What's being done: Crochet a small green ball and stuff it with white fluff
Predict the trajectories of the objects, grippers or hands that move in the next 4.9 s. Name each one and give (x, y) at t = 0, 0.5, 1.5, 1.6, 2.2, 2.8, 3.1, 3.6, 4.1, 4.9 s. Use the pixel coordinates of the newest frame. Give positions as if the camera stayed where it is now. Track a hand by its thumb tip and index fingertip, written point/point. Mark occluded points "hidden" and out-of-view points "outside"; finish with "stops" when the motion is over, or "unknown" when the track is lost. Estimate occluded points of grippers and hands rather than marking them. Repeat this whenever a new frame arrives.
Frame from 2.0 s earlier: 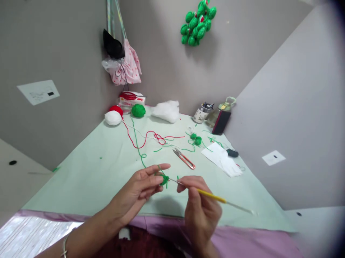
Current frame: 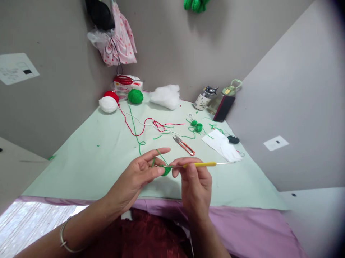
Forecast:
yellow-handled crochet hook: (201, 165) (209, 182) (208, 173) (199, 171) (197, 171) (205, 171) (200, 196) (198, 195) (179, 198) (204, 169)
right hand: (190, 163)/(178, 165) (188, 176)/(178, 171) (190, 168)/(180, 167) (183, 166)/(175, 166) (180, 164)/(174, 164) (188, 167)/(178, 167) (180, 179)/(170, 177) (179, 177)/(172, 172) (173, 174)/(166, 169) (189, 166)/(180, 165)

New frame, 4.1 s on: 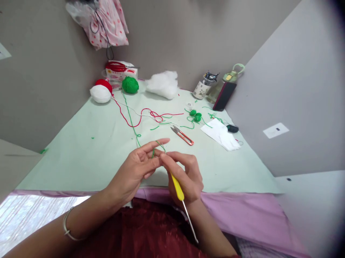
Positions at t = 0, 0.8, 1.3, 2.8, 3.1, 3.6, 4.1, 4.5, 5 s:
yellow-handled crochet hook: (177, 186) (202, 157) (191, 191) (203, 160) (196, 169) (180, 185) (211, 160) (198, 153) (204, 154)
small green crochet piece: (164, 159) (164, 159) (159, 154) (164, 160) (166, 158) (161, 158) (161, 155) (166, 158) (163, 157)
left hand: (168, 154)/(169, 141) (164, 157)/(167, 144) (158, 157)/(168, 147) (167, 158)/(170, 145) (168, 156)/(168, 137) (170, 156)/(169, 137) (167, 152)/(170, 141) (166, 156)/(169, 141) (163, 156)/(167, 143)
right hand: (170, 163)/(162, 158) (187, 155)/(177, 154) (170, 174)/(165, 165) (184, 156)/(177, 157) (177, 160)/(170, 159) (171, 162)/(165, 158) (187, 155)/(180, 153) (184, 151)/(177, 152) (191, 152)/(183, 153)

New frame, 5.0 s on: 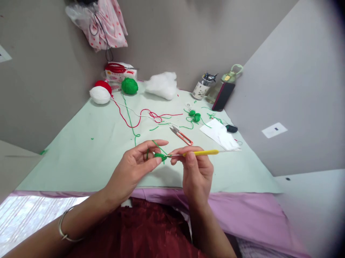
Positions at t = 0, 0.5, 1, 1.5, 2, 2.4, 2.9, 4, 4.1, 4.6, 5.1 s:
yellow-handled crochet hook: (202, 153) (201, 177) (186, 184) (189, 178) (196, 156) (201, 156) (198, 175) (198, 157) (197, 157) (202, 159) (199, 156)
left hand: (162, 156)/(166, 143) (161, 159)/(164, 151) (166, 154)/(166, 139) (168, 155)/(166, 139) (166, 156)/(169, 143) (162, 155)/(165, 143) (161, 155)/(163, 143) (166, 155)/(168, 140) (167, 156)/(169, 143) (164, 153)/(165, 141) (162, 157)/(166, 145)
right hand: (189, 152)/(181, 153) (180, 166)/(172, 163) (172, 165)/(165, 160) (171, 161)/(165, 156) (180, 153)/(172, 152) (186, 154)/(177, 154) (178, 163)/(170, 159) (184, 154)/(174, 153) (179, 152)/(170, 152) (183, 155)/(177, 154) (185, 154)/(176, 155)

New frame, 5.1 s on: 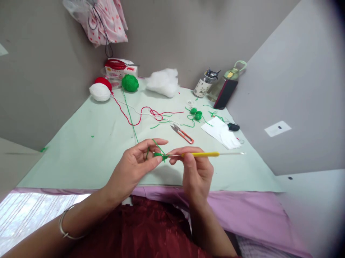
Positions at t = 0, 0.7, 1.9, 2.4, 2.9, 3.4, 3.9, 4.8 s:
yellow-handled crochet hook: (201, 154) (196, 161) (174, 186) (184, 180) (200, 153) (201, 176) (197, 159) (202, 151)
left hand: (163, 155)/(167, 143) (170, 156)/(170, 141) (168, 154)/(168, 141) (169, 154)/(168, 139) (167, 154)/(169, 141) (164, 158)/(166, 143) (169, 158)/(171, 142) (165, 154)/(169, 143)
right hand: (186, 152)/(177, 153) (177, 155)/(168, 155) (167, 164)/(160, 159) (170, 160)/(165, 155) (183, 150)/(176, 151) (176, 168)/(168, 162) (181, 153)/(174, 153) (189, 150)/(178, 153)

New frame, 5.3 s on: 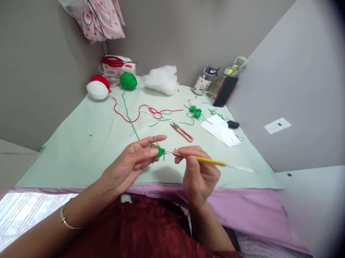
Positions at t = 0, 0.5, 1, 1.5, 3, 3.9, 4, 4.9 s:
yellow-handled crochet hook: (208, 161) (198, 170) (197, 147) (181, 185) (175, 184) (194, 156) (198, 153) (196, 156)
left hand: (163, 150)/(167, 139) (166, 150)/(170, 143) (164, 153)/(167, 140) (166, 152)/(169, 140) (168, 155)/(166, 136) (167, 153)/(169, 140) (168, 153)/(170, 142) (170, 154)/(171, 139)
right hand: (186, 155)/(176, 152) (178, 159)/(171, 153) (187, 147)/(177, 150) (172, 163)/(164, 157) (168, 164)/(160, 157) (180, 152)/(172, 152) (181, 150)/(173, 150) (179, 152)/(171, 151)

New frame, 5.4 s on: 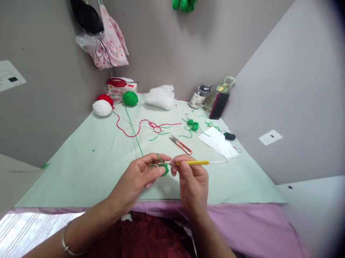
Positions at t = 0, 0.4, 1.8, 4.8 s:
yellow-handled crochet hook: (195, 163) (203, 193) hidden hidden
small green crochet piece: (164, 169) (161, 190) hidden hidden
green yarn ball: (130, 99) (130, 99) (129, 97) (139, 89)
left hand: (167, 164)/(167, 160) (167, 167)/(161, 179) (156, 151)/(152, 152) (158, 148)/(151, 151)
right hand: (180, 161)/(172, 163) (158, 190)/(144, 172) (137, 95)/(129, 95) (142, 82)/(142, 83)

